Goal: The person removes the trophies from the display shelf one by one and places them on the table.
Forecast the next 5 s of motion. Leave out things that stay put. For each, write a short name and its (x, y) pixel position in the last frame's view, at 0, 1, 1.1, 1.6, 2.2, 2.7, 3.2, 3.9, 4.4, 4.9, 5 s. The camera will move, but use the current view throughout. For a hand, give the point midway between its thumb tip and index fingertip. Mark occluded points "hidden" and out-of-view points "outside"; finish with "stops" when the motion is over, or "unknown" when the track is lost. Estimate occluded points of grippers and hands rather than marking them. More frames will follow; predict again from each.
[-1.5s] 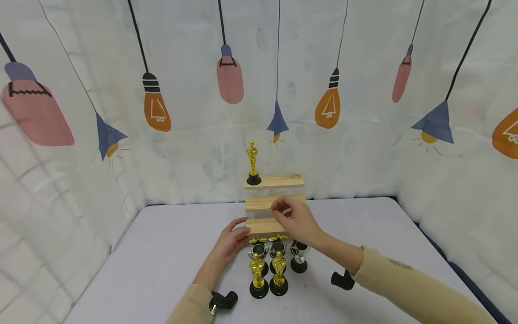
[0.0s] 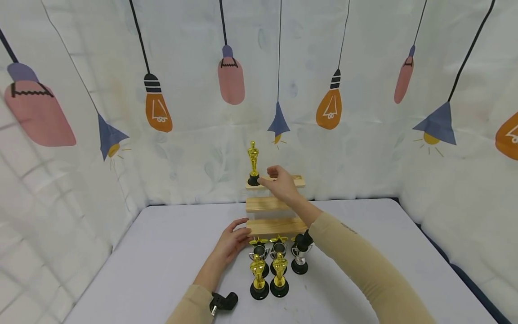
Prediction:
gold statuette trophy with black base: (253, 166) (253, 164) (253, 165) (255, 165) (255, 169) (263, 175) (271, 191) (277, 202) (281, 213) (285, 221) (286, 222)
right hand: (254, 175) (245, 175) (245, 175) (246, 176) (248, 179) (254, 188) (262, 204) (268, 217) (271, 228) (276, 235) (276, 236)

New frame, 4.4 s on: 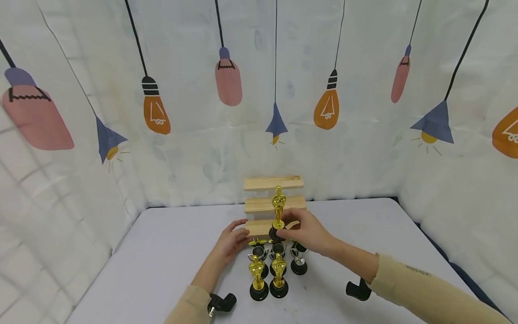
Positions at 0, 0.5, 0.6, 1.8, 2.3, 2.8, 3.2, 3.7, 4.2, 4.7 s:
gold statuette trophy with black base: (278, 213) (282, 222) (283, 223) (284, 224) (286, 228) (291, 232) (304, 239) (311, 250) (308, 264) (305, 271)
right hand: (270, 229) (274, 236) (274, 237) (274, 239) (275, 243) (280, 248) (291, 253) (298, 261) (296, 276) (295, 286)

